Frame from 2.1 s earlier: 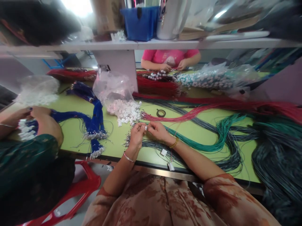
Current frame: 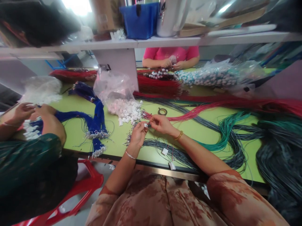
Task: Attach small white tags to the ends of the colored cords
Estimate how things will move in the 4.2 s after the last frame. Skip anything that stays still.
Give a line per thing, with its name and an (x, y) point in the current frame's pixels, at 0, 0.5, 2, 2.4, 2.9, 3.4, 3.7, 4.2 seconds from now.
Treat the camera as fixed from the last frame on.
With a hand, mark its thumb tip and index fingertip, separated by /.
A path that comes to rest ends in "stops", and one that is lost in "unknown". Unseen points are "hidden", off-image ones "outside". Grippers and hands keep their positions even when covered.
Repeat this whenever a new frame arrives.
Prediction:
small white connector tag: (145, 126) (148, 127) (171, 151) stops
small white connector tag: hidden hidden hidden (134, 126) (141, 128) (139, 126) (143, 128) (141, 128)
right hand: (151, 124)/(151, 124) (152, 127)/(152, 128) (139, 129)/(140, 129) (140, 127)/(142, 129) (143, 128)/(145, 130) (149, 129)/(150, 131) (147, 130)/(150, 133) (149, 131)/(150, 133)

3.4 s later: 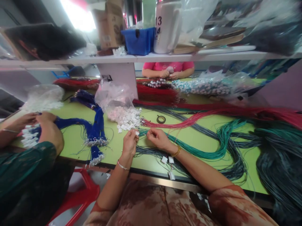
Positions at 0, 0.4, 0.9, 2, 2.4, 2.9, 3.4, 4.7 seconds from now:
left hand: (137, 129)/(137, 131) (142, 132)/(142, 133) (140, 132)/(140, 133) (142, 134)/(141, 136) (139, 134)/(140, 135) (139, 134)/(140, 135) (137, 134)/(138, 134) (143, 129)/(143, 129)
right hand: (147, 136)/(149, 138) (146, 137)/(148, 140) (147, 139)/(149, 141) (145, 134)/(146, 137) (147, 127)/(147, 129) (146, 123)/(148, 124) (140, 129)/(142, 131) (152, 121)/(153, 124)

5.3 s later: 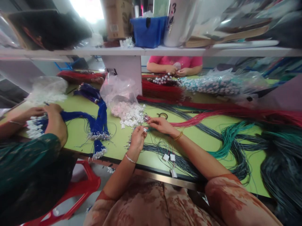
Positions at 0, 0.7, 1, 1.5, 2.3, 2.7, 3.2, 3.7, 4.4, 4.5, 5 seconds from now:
small white connector tag: (144, 130) (149, 131) (151, 131) (159, 139) (176, 157) stops
small white connector tag: hidden hidden hidden hidden hidden (132, 132) (137, 134) (142, 136) (140, 132) stops
right hand: (149, 125)/(148, 125) (151, 130)/(155, 132) (152, 131)/(155, 133) (147, 142)/(148, 142) (150, 136)/(150, 137) (139, 132)/(140, 134) (143, 135)/(143, 136) (146, 138)/(146, 139) (146, 128)/(148, 129) (148, 127)/(150, 128) (150, 125)/(150, 125)

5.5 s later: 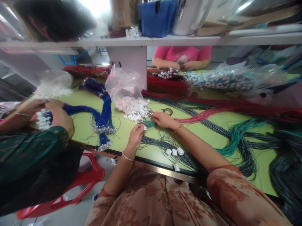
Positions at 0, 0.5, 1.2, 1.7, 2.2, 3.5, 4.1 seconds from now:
small white connector tag: (145, 128) (145, 127) (143, 126) (147, 127) (150, 125) (149, 124) (151, 126)
left hand: (145, 126)/(144, 127) (145, 126)/(144, 127) (143, 125)/(143, 124) (147, 126)/(146, 124) (151, 124)/(150, 121) (148, 122)/(148, 122) (152, 124)/(152, 123)
right hand: (154, 119)/(154, 121) (154, 116)/(156, 118) (150, 125)/(151, 127) (149, 127)/(152, 129) (156, 114)/(156, 116) (155, 123)/(158, 125) (154, 125)/(156, 127)

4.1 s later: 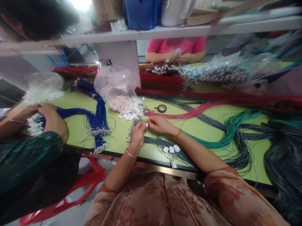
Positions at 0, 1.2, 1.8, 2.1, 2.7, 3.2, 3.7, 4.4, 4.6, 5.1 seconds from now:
small white connector tag: (146, 125) (153, 125) hidden hidden hidden hidden hidden hidden hidden hidden
small white connector tag: hidden hidden hidden hidden (122, 117) (130, 126) (133, 126) (137, 125) (137, 125) (139, 126)
small white connector tag: (165, 149) (164, 135) hidden hidden hidden hidden hidden hidden hidden hidden
small white connector tag: (173, 164) (177, 141) hidden hidden hidden hidden hidden hidden hidden hidden
bundle of dark gray cords: (189, 161) (197, 135) (203, 146) stops
left hand: (147, 123)/(147, 121) (159, 125)/(161, 123) (189, 164)/(189, 152) (139, 123)/(143, 120) (121, 116)/(120, 115) (129, 125)/(130, 124) (134, 125)/(133, 124) (136, 123)/(136, 121) (136, 123)/(137, 122) (139, 125)/(138, 124)
right hand: (149, 123)/(152, 126) (182, 140)/(178, 128) (146, 132)/(146, 132) (145, 132)/(145, 134) (139, 128)/(140, 130) (137, 126)/(140, 129) (138, 126)/(142, 130) (142, 126)/(145, 129) (143, 127)/(145, 129) (142, 128)/(144, 131)

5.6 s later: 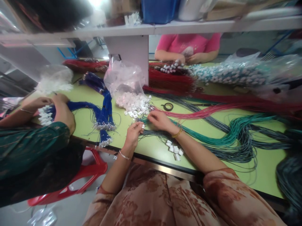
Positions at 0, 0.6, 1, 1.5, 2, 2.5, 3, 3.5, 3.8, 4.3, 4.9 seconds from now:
small white connector tag: (143, 126) (143, 125) (140, 123) (143, 122) (148, 121) (148, 120) (149, 120) (150, 120) (152, 121) (154, 122) hidden
left hand: (144, 125)/(143, 124) (142, 123)/(142, 122) (140, 121)/(141, 120) (142, 120)/(143, 119) (148, 118)/(148, 117) (149, 118)/(149, 117) (149, 118)/(149, 116) (149, 118)/(149, 117) (152, 119)/(152, 118) (156, 122)/(157, 119) (139, 119)/(143, 119)
right hand: (148, 120)/(149, 123) (146, 117)/(147, 119) (147, 120)/(147, 122) (149, 122)/(150, 124) (150, 121)/(153, 124) (161, 108)/(161, 109) (155, 111)/(155, 113) (154, 119)/(157, 122) (155, 120)/(158, 122) (156, 117)/(158, 120) (148, 130)/(149, 132)

